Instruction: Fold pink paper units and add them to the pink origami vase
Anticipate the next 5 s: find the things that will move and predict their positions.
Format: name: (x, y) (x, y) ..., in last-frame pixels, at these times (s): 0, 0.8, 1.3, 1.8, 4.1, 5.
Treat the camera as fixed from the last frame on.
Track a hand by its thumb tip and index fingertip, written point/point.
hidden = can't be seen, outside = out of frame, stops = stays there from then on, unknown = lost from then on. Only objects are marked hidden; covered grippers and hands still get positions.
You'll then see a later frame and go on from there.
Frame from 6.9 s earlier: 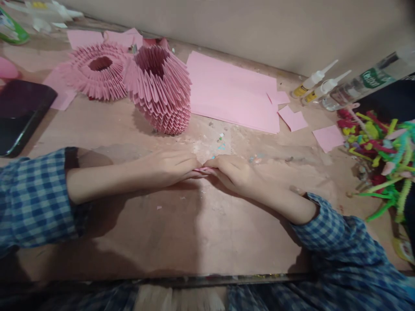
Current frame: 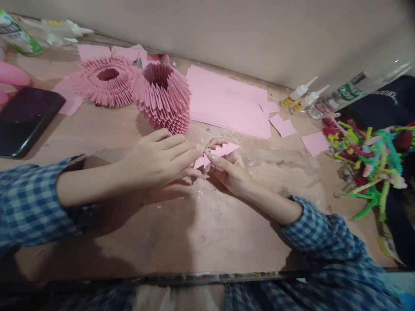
pink origami vase: (163, 98) (164, 106) (179, 127) (189, 138) (198, 147) (198, 148)
strip of folded pink paper units: (216, 154) (242, 118) (242, 110) (254, 81) (259, 81) (261, 82)
left hand: (202, 185)/(198, 157) (164, 119)/(152, 71) (183, 160)/(184, 118) (143, 133)/(156, 134) (187, 177)/(204, 118) (183, 177)/(191, 122)
right hand: (207, 155)/(209, 148) (220, 113)/(230, 128) (222, 105)/(230, 106) (232, 71)/(238, 77) (226, 97)/(257, 82) (225, 98)/(259, 83)

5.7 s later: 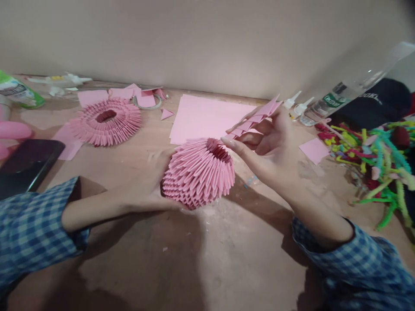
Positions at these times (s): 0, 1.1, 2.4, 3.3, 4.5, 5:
strip of folded pink paper units: (253, 121) (250, 114) (237, 110) (250, 114) (252, 116) (251, 118)
right hand: (221, 144)/(245, 124) (224, 146)/(228, 110) (219, 138)/(225, 133) (222, 138)/(232, 135) (223, 137)/(238, 137) (225, 139)/(237, 138)

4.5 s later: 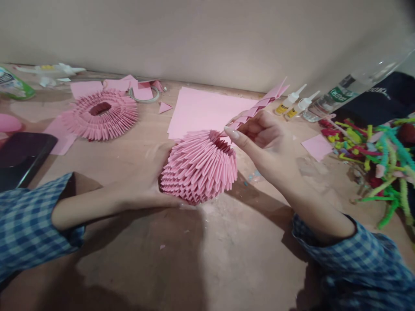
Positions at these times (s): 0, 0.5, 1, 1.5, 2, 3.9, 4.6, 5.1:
pink origami vase: hidden (199, 167) (199, 168) (199, 168) (199, 166) hidden (177, 205) (176, 206)
strip of folded pink paper units: (256, 108) (255, 110) (255, 106) (254, 106) (252, 104) (253, 147) (234, 133) (224, 132)
right hand: (223, 130)/(240, 131) (226, 133)/(239, 133) (222, 132)/(236, 129) (220, 133)/(235, 132) (218, 130)/(233, 127) (201, 196)/(210, 168) (194, 174)/(207, 157) (186, 175)/(201, 156)

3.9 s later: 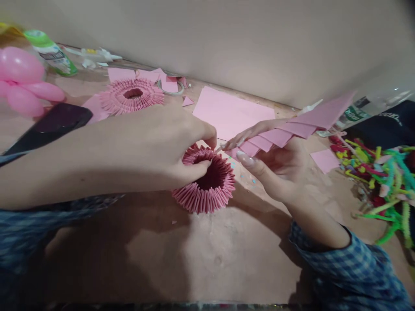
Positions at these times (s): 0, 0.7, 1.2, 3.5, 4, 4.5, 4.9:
pink origami vase: hidden (202, 180) (199, 182) hidden (200, 185) (205, 172) (204, 172)
strip of folded pink paper units: (289, 130) (269, 121) (261, 118) (239, 134) (250, 135) (251, 142) (257, 145)
right hand: (235, 166)/(242, 148) (228, 151)/(236, 142) (224, 149)/(231, 140) (198, 180)/(221, 155) (206, 159)/(227, 151) (209, 165)/(234, 148) (212, 161)/(238, 152)

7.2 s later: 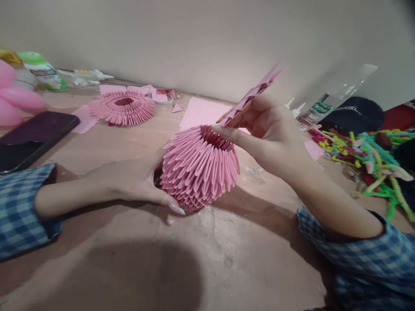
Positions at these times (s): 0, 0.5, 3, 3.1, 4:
strip of folded pink paper units: (250, 97) (245, 95) (235, 86) (236, 85) (241, 94)
left hand: (170, 211)/(179, 165) (169, 210)/(176, 158) (175, 204)/(185, 151) (176, 206)/(186, 153) (176, 202)/(183, 142)
right hand: (207, 132)/(229, 125) (204, 133)/(224, 126) (216, 132)/(217, 118) (215, 133)/(214, 122) (212, 139)/(218, 134)

